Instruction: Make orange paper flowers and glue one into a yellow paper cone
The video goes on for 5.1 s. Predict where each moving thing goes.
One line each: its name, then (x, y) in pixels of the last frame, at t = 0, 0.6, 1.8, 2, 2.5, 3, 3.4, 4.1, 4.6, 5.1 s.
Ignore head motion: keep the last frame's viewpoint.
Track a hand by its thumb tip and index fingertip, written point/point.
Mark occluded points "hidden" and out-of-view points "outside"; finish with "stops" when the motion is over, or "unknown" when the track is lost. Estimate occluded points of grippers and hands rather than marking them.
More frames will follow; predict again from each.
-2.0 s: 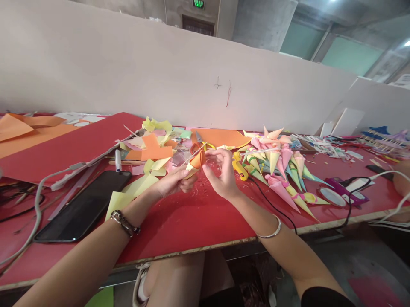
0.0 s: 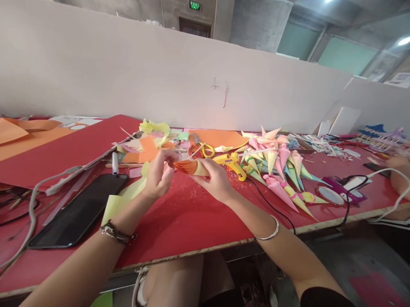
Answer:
yellow paper cone with orange paper flower: (193, 167) (191, 167) (197, 174) (197, 175) (196, 175) (190, 168) (193, 168) (189, 157) (189, 156) (184, 153)
left hand: (174, 167)/(178, 161) (180, 162)/(182, 162) (192, 176)/(194, 170) (194, 177)/(196, 172) (197, 186)/(193, 162) (203, 177)/(192, 147) (201, 177)/(188, 143) (197, 168)/(195, 173) (197, 167)/(194, 176) (191, 162)/(189, 173)
right hand: (190, 175)/(190, 163) (190, 177)/(188, 157) (196, 180)/(199, 184) (196, 179)/(202, 185) (194, 179)/(200, 184) (190, 181)/(184, 175) (190, 182)/(183, 178) (190, 176)/(187, 183) stops

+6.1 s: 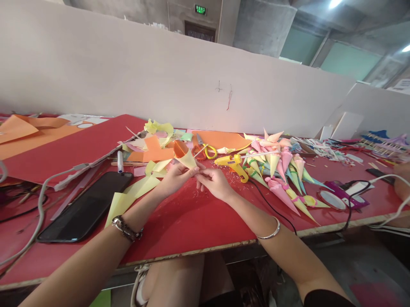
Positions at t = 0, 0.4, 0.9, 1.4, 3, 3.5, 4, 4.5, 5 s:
yellow paper cone with orange paper flower: (186, 158) (193, 161) (191, 163) (186, 164) (185, 165) (191, 171) (190, 180) (184, 193) (184, 193)
clear plastic bag of pink clay: hidden hidden hidden hidden (176, 161) (176, 161) (176, 161) (177, 159) (186, 159)
left hand: (202, 169)/(208, 174) (204, 172)/(204, 176) (203, 171)/(199, 170) (199, 169)/(203, 169) unknown
right hand: (194, 174)/(191, 181) (193, 176)/(194, 185) (196, 184)/(202, 193) (188, 185)/(192, 192) (189, 185)/(191, 195) (198, 190)/(208, 201) (195, 188)/(212, 202) (197, 185)/(211, 193) (199, 176)/(195, 163)

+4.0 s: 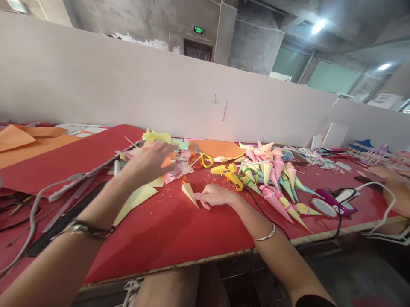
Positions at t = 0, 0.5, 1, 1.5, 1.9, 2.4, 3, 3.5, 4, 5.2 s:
yellow paper cone with orange paper flower: (188, 190) (182, 202) stops
clear plastic bag of pink clay: (177, 171) (176, 169) (185, 170) (186, 175) (194, 179) (189, 183) (188, 189) (188, 188) (187, 181) (178, 161)
right hand: (192, 197)/(209, 211) (194, 195)/(209, 203) (196, 185)/(193, 173) (195, 186)/(191, 176) (194, 185)/(186, 182) (193, 188)/(185, 180) (191, 196)/(184, 198) (189, 195)/(197, 205) (198, 180)/(184, 181) (211, 167)/(205, 179)

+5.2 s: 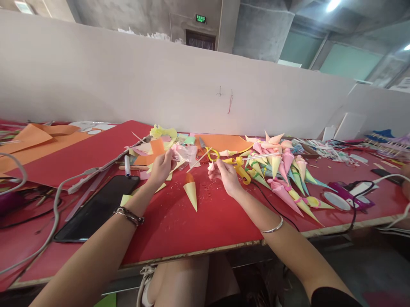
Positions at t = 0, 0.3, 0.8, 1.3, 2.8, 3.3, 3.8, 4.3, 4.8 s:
small lump of pale pink clay: (211, 168) (207, 170) (207, 175) (212, 175) hidden (211, 169) (205, 168) (204, 172) (198, 169)
left hand: (172, 151)/(173, 166) (167, 155)/(167, 161) (176, 157)/(171, 148) (180, 157)/(179, 151) (182, 158)/(183, 155) (182, 159)/(184, 156) (199, 170)/(197, 163) (202, 175)/(207, 171) (197, 167)/(198, 168)
right hand: (216, 160)/(211, 171) (208, 166)/(210, 172) (204, 172)/(203, 178) (209, 166)/(203, 179) (210, 165)/(202, 162) (210, 166)/(205, 172) (204, 172)/(204, 162) (202, 175)/(207, 157) (201, 179)/(193, 174)

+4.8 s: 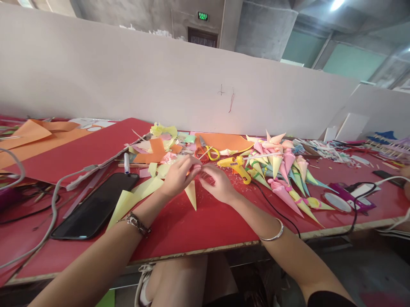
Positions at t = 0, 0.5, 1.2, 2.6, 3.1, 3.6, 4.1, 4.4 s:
small lump of pale pink clay: (198, 168) (195, 165) (196, 162) (180, 154) (178, 155) (179, 155) (181, 154) (176, 153)
left hand: (197, 166)/(198, 167) (191, 160)/(195, 166) (198, 161)/(198, 167) (183, 151)/(184, 156) (181, 150)/(186, 156) (183, 152)/(184, 155) (183, 152)/(182, 151) (179, 147)/(173, 163)
right hand: (201, 178)/(193, 172) (203, 177)/(191, 169) (201, 175)/(197, 178) (211, 164)/(205, 162) (202, 173)/(198, 173) (206, 168)/(198, 167) (202, 172)/(200, 174) (204, 170)/(200, 173)

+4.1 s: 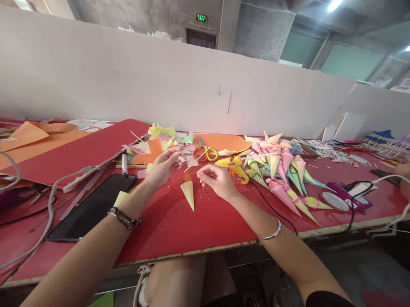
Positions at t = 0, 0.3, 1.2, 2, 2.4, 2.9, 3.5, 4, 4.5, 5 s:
left hand: (181, 153)/(180, 152) (176, 148)/(170, 164) (180, 152)/(182, 153) (180, 153)/(181, 155) (181, 155)/(180, 153) (181, 155)/(182, 153) (182, 155)/(185, 152) (173, 147)/(174, 161) stops

